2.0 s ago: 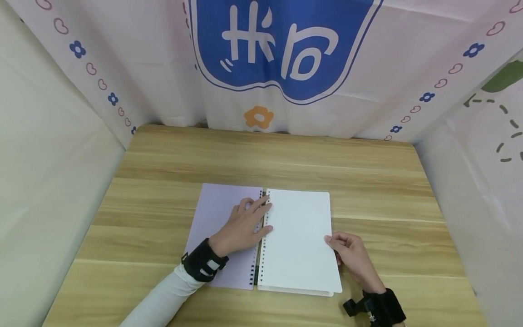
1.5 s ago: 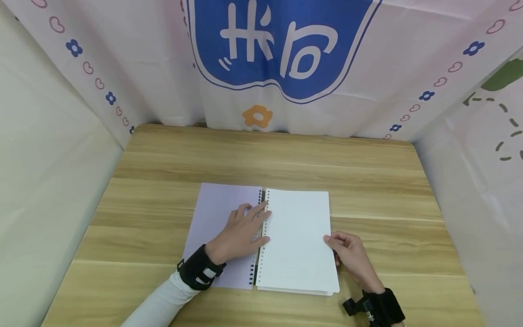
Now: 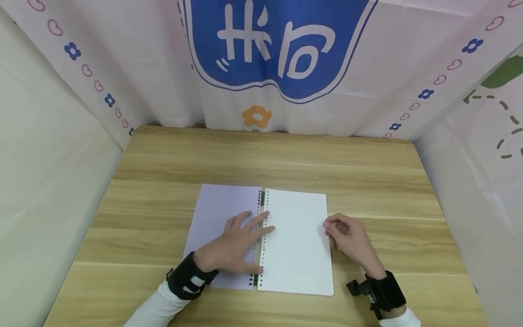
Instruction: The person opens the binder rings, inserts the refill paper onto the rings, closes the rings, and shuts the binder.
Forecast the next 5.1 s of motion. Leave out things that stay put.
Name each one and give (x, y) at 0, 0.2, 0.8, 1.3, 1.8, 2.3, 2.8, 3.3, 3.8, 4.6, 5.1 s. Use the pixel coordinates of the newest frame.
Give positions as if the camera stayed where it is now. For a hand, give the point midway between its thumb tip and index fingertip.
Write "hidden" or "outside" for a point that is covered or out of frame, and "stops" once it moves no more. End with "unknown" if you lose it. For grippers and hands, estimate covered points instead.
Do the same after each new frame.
left hand: (262, 246) (260, 217) (251, 193) (253, 192) (254, 192) (256, 191) (256, 191) (253, 204) (254, 207) (246, 268) (245, 268)
right hand: (316, 224) (292, 207) (261, 194) (261, 191) (261, 190) (260, 190) (261, 190) (261, 204) (261, 207) (255, 263) (253, 268)

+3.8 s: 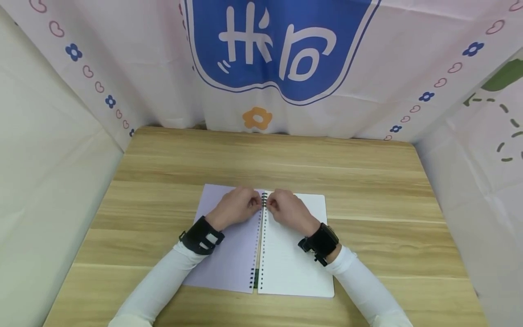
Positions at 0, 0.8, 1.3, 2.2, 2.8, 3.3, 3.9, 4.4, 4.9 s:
left hand: (254, 209) (246, 271) (245, 271) (250, 270) (246, 286) (246, 288) (224, 233) (193, 223) (185, 248)
right hand: (261, 209) (256, 266) (253, 271) (253, 270) (254, 285) (253, 289) (257, 282) stops

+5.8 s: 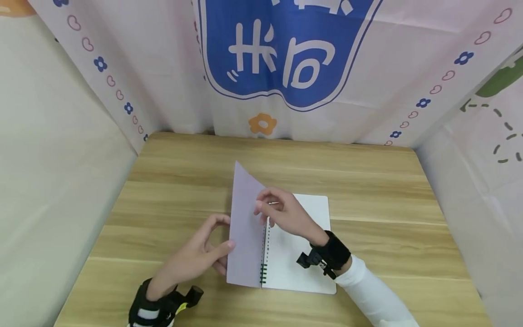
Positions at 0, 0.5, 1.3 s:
lavender ring binder: (248, 231) (262, 232) (293, 236)
left hand: (228, 233) (254, 236) (256, 228)
right hand: (250, 204) (251, 204) (308, 213)

